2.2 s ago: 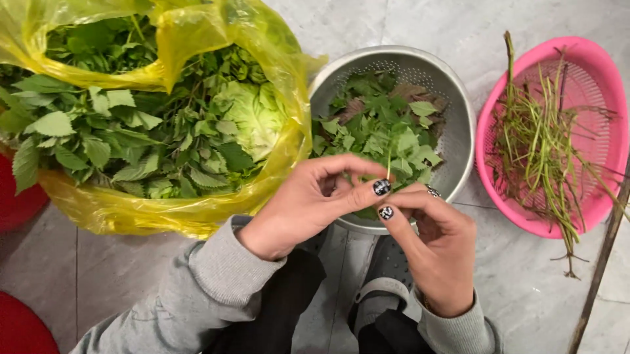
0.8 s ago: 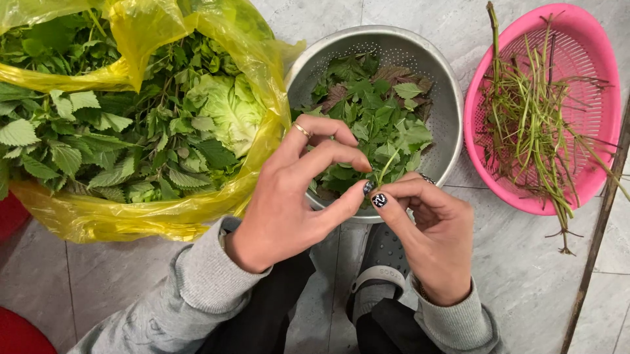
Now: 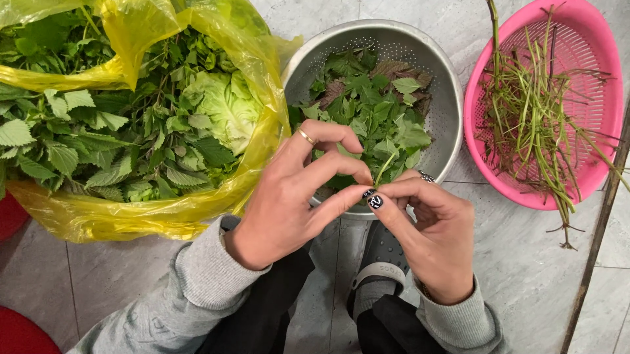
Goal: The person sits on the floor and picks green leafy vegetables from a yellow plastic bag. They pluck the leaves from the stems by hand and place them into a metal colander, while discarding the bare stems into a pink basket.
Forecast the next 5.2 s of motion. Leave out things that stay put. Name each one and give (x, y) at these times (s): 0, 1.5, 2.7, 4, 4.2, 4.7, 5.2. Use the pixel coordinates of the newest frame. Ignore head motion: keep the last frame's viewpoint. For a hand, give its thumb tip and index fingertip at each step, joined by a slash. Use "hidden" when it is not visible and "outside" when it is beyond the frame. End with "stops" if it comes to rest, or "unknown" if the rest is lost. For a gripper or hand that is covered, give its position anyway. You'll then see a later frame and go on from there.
small thin-stemmed herb sprig: (385, 167) (379, 159) (361, 156) (373, 149) (365, 151) (364, 156) (375, 151)
left hand: (368, 186)/(362, 177) (365, 184)/(374, 173) (371, 184)/(381, 177) (325, 150)/(342, 124) (346, 142)/(347, 127) (347, 147)/(345, 137) (332, 142)/(338, 129)
right hand: (374, 200)/(374, 195) (383, 199)/(376, 196) (385, 194)/(375, 196) (395, 187)/(386, 185) (393, 190)/(383, 192) (391, 194)/(379, 198) (400, 188)/(389, 189)

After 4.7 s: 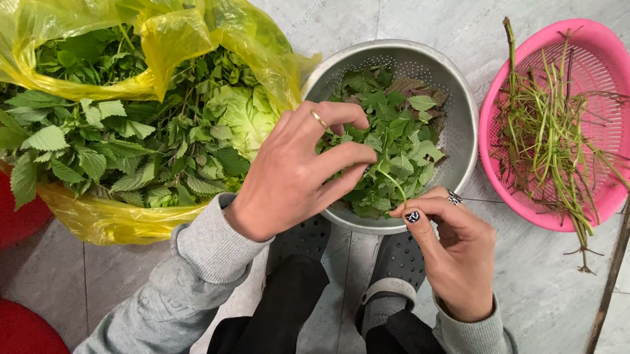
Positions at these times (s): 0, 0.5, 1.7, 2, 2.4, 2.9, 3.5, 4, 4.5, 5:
small thin-stemmed herb sprig: (383, 172) (393, 167) (388, 177) (385, 175) (395, 172) (441, 175) hidden hidden hidden hidden
long brown-stemmed leafy branch: hidden hidden hidden hidden hidden hidden hidden hidden (227, 136) (231, 121)
left hand: (367, 163)/(366, 154) (354, 158)/(360, 146) (370, 164)/(389, 147) (369, 164)/(376, 157) (364, 149)/(376, 136) (348, 164)/(375, 138) (302, 198)/(309, 179) (197, 125)/(175, 107) (199, 103)/(189, 83) (186, 164)/(195, 145)
right hand: (408, 210)/(397, 213) (417, 204)/(406, 204) (412, 210)/(397, 214) (412, 212)/(398, 215) (417, 208)/(403, 211) (451, 196)/(437, 196) (381, 205)/(364, 196) (344, 235)/(331, 224) (349, 259)/(334, 244) (347, 277)/(333, 258)

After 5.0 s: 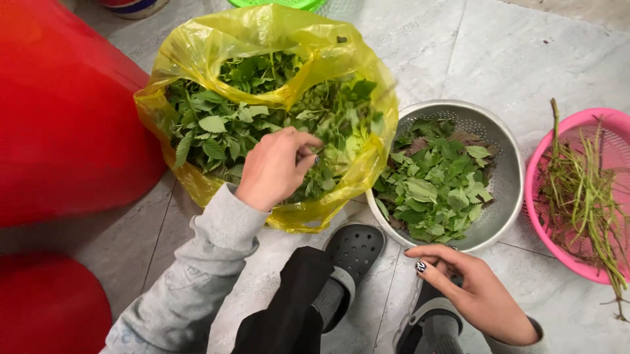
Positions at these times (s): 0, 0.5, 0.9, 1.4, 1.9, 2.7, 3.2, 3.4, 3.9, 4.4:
long brown-stemmed leafy branch: (330, 138) (342, 154) (330, 164) (319, 176) (318, 182) (335, 159) stops
large-leaved green herb sprig: hidden hidden hidden hidden (334, 126) (499, 153) (541, 183) (522, 181) (500, 178) (516, 182)
left hand: (311, 158)/(319, 145) (314, 171)/(322, 159) (314, 179)/(319, 164) (333, 158)/(347, 154) (326, 109)/(329, 104) (482, 184)/(488, 179) (532, 208)/(539, 207) (523, 208)/(522, 203) (503, 202)/(501, 200) (520, 200)/(522, 176)
right hand: (419, 271)/(406, 255) (424, 173)/(424, 142) (399, 161)/(401, 164) (386, 194)/(385, 188) (399, 200)/(393, 195) (492, 229)/(495, 208) (538, 236)/(535, 228) (536, 236)/(531, 228) (502, 222)/(501, 220) (521, 227)/(532, 230)

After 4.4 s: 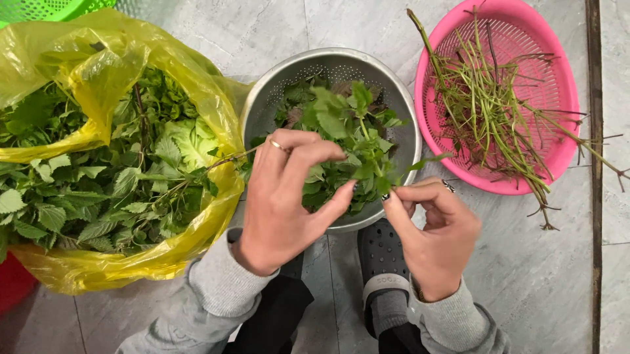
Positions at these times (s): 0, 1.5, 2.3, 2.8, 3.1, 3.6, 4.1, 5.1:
large-leaved green herb sprig: (367, 143) (354, 147) (346, 150) (355, 155) (350, 161) (342, 178) (338, 182) (331, 174)
left hand: (352, 179)/(337, 152) (333, 192)/(327, 190) (326, 179)/(317, 167) (318, 183)/(323, 172) (319, 184)/(308, 167) (353, 202)/(345, 169) (335, 197)/(334, 186) (321, 186)/(321, 178)
right hand: (389, 194)/(397, 195) (383, 195)/(390, 198) (371, 199)/(379, 202) (379, 197)/(384, 202) (375, 195)/(381, 201) (366, 201)/(371, 208) (365, 203)/(368, 209) (363, 208)/(367, 211)

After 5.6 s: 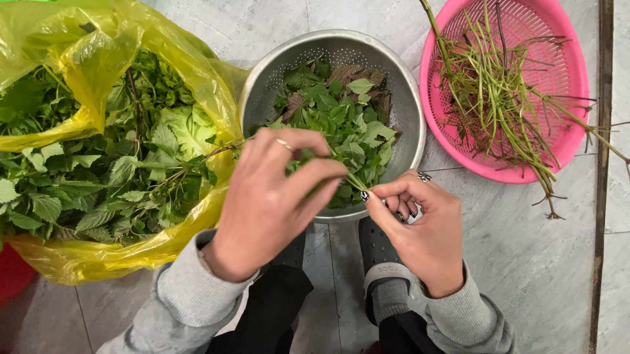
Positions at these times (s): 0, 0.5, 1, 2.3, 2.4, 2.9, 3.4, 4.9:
large-leaved green herb sprig: (340, 165) (349, 162) (346, 164) (366, 79) (373, 85) (389, 95) (359, 98) (395, 137)
left hand: (343, 180)/(337, 166) (344, 169)/(362, 166) (347, 163)/(346, 151) (384, 123)/(385, 118) (390, 129)/(389, 122) (401, 136)/(394, 129) (393, 130)/(391, 129) (362, 162)/(366, 155)
right hand: (368, 197)/(370, 199) (367, 201)/(370, 207) (371, 193)/(376, 193) (483, 133)/(488, 131) (533, 111)/(524, 117) (397, 156)/(404, 142) (438, 142)/(439, 131) (397, 167)/(395, 163)

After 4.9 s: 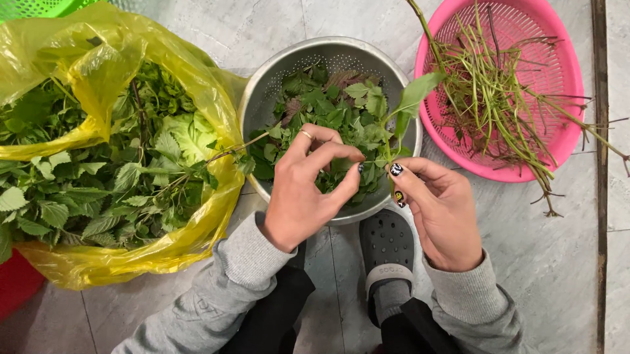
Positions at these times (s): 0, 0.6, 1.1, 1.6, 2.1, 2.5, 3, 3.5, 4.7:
large-leaved green herb sprig: (389, 140) (381, 144) (376, 150) (375, 150) (370, 151) (370, 151) (372, 148) (369, 147) (357, 149)
left hand: (356, 164)/(359, 157) (336, 159)/(342, 153) (355, 175)/(364, 163) (356, 173)/(362, 165) (353, 177)/(357, 168) (345, 173)/(345, 165) (357, 181)/(363, 162) (354, 175)/(355, 168) (350, 177)/(352, 170)
right hand: (392, 168)/(389, 165) (383, 180)/(379, 177) (378, 185)/(371, 184) (379, 185)/(372, 186) (377, 189)/(369, 188) (377, 187)/(369, 189) (379, 184)/(369, 185) (380, 188)/(366, 187) (374, 190)/(364, 192)

